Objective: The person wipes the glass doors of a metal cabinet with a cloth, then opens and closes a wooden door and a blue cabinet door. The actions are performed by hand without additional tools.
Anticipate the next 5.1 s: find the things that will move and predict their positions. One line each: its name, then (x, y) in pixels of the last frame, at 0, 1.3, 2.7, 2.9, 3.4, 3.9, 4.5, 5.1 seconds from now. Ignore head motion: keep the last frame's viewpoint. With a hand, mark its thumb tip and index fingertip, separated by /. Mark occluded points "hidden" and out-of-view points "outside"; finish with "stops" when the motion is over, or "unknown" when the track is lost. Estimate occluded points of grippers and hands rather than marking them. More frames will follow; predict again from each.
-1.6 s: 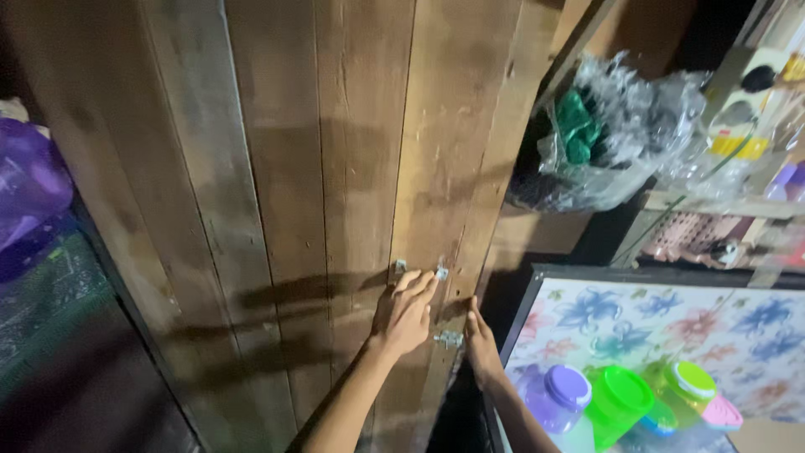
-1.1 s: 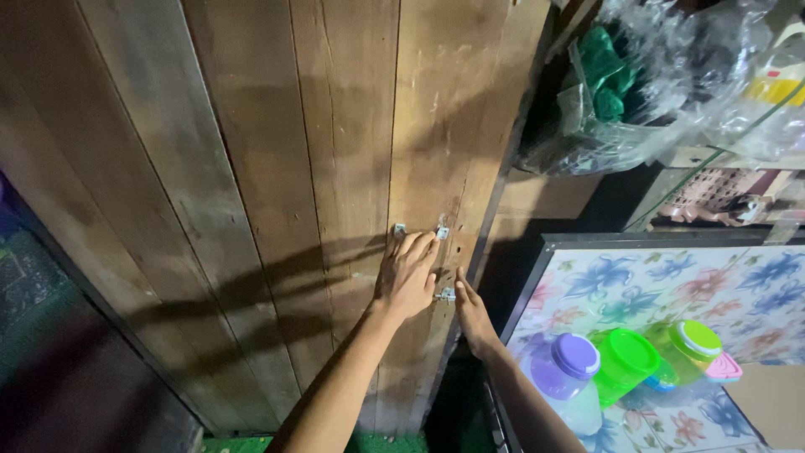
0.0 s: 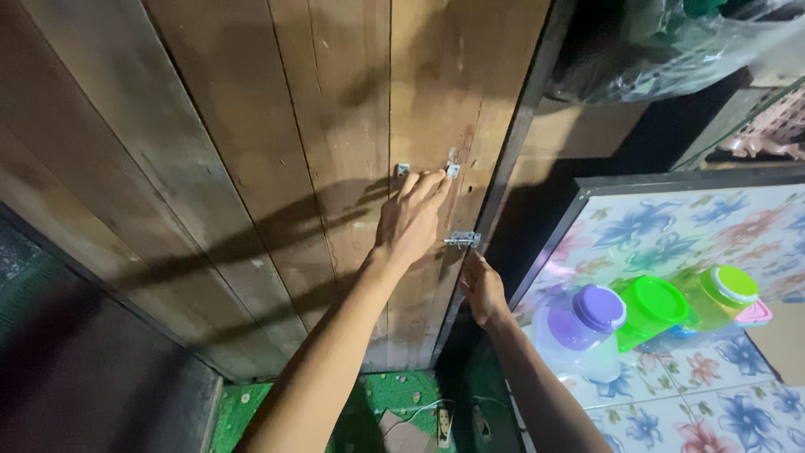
wooden plank door: (283, 164) (303, 166) (307, 180) (307, 179) (306, 178) (302, 181) stops
metal sliding bolt latch: (462, 239) (475, 248) (481, 264) (482, 263) (480, 261) stops
left hand: (431, 210)/(447, 178) (452, 198)/(452, 190) (464, 215)/(467, 202) (467, 212)/(462, 206) (461, 212)/(456, 206) (453, 214)/(455, 208) (449, 214)/(452, 203) (458, 211)/(454, 210)
right hand: (481, 257)/(468, 251) (468, 261)/(457, 265) (485, 280)/(474, 284) (489, 285)/(477, 289) (485, 280)/(472, 285) (480, 275)/(470, 279) stops

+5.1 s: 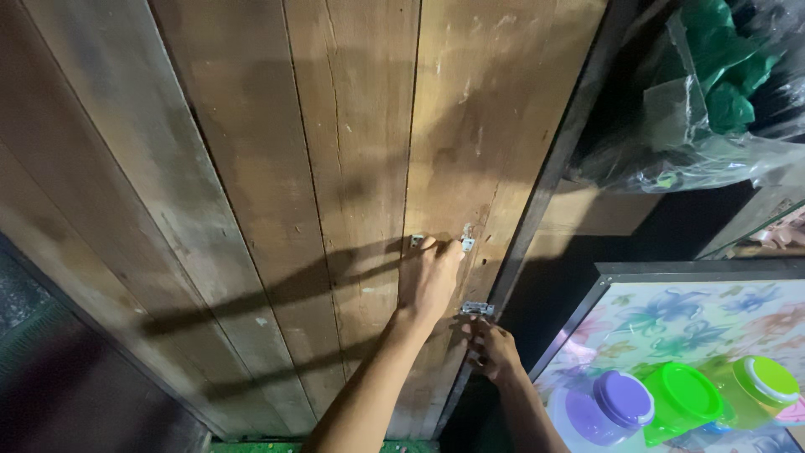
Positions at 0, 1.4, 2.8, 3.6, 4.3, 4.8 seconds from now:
wooden plank door: (299, 216) (298, 217) (261, 210) (272, 206) (289, 197) (289, 197)
left hand: (461, 254)/(457, 252) (452, 256)/(460, 247) (401, 266)/(416, 216) (405, 272)/(421, 220) (385, 294)/(388, 285) (454, 300)/(466, 294)
right hand: (481, 320)/(471, 323) (467, 393)/(461, 394) (440, 267)/(425, 219) (451, 269)/(438, 220) (505, 320)/(494, 304) (480, 308)/(473, 298)

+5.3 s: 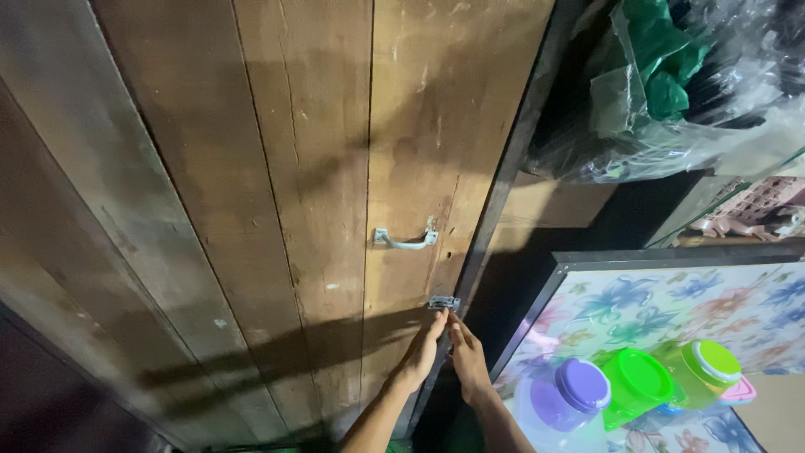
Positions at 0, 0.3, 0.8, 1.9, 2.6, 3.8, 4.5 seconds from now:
left hand: (440, 314)/(444, 309) (437, 317)/(445, 309) (414, 296)/(416, 271) (244, 362)/(274, 336) (91, 380)/(216, 304) (70, 345)/(213, 270) (66, 341)/(206, 268)
right hand: (456, 324)/(451, 312) (455, 321)/(445, 316) (440, 323)/(431, 326) (487, 332)/(453, 335) (513, 317)/(449, 287) (527, 302)/(455, 260) (527, 301)/(453, 259)

